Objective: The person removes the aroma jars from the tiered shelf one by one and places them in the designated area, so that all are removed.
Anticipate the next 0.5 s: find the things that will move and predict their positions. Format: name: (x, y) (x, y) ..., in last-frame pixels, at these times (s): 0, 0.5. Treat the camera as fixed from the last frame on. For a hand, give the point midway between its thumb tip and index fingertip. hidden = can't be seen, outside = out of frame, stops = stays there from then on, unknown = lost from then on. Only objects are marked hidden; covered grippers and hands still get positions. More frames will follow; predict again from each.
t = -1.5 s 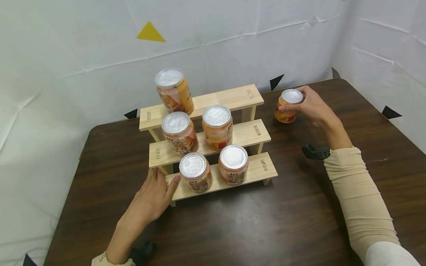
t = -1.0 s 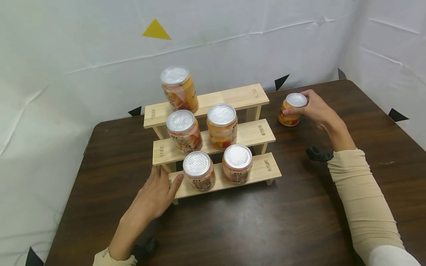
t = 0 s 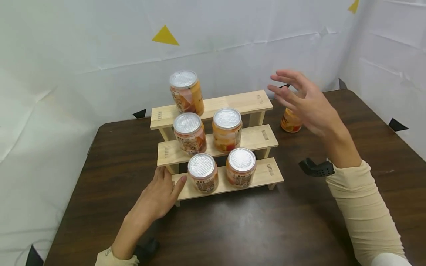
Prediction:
right hand: (273, 84) (232, 82)

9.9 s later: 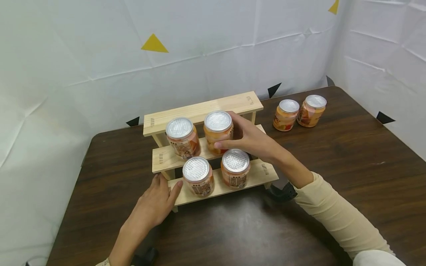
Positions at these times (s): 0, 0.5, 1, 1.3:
orange aroma jar with silver lid: (218, 132) (230, 127) (245, 121) (252, 118)
right hand: (216, 132) (226, 127) (241, 120) (248, 116)

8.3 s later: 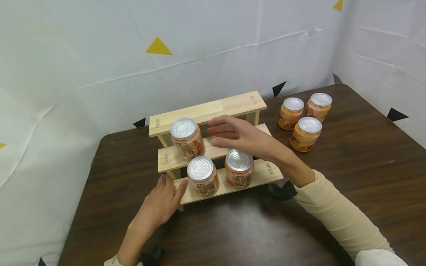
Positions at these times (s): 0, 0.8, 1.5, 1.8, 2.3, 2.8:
pink-orange aroma jar with silver lid: (187, 138) (187, 138) (187, 137) (187, 137) (196, 134) (215, 127)
right hand: (212, 134) (199, 131) (189, 138) (189, 138) (197, 133) (216, 126)

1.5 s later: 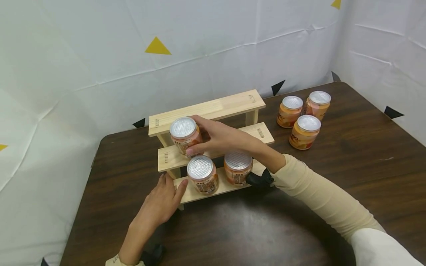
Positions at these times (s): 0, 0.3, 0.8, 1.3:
pink-orange aroma jar with silver lid: (186, 136) (186, 136) (196, 133) (214, 126)
right hand: (188, 138) (188, 138) (196, 133) (215, 126)

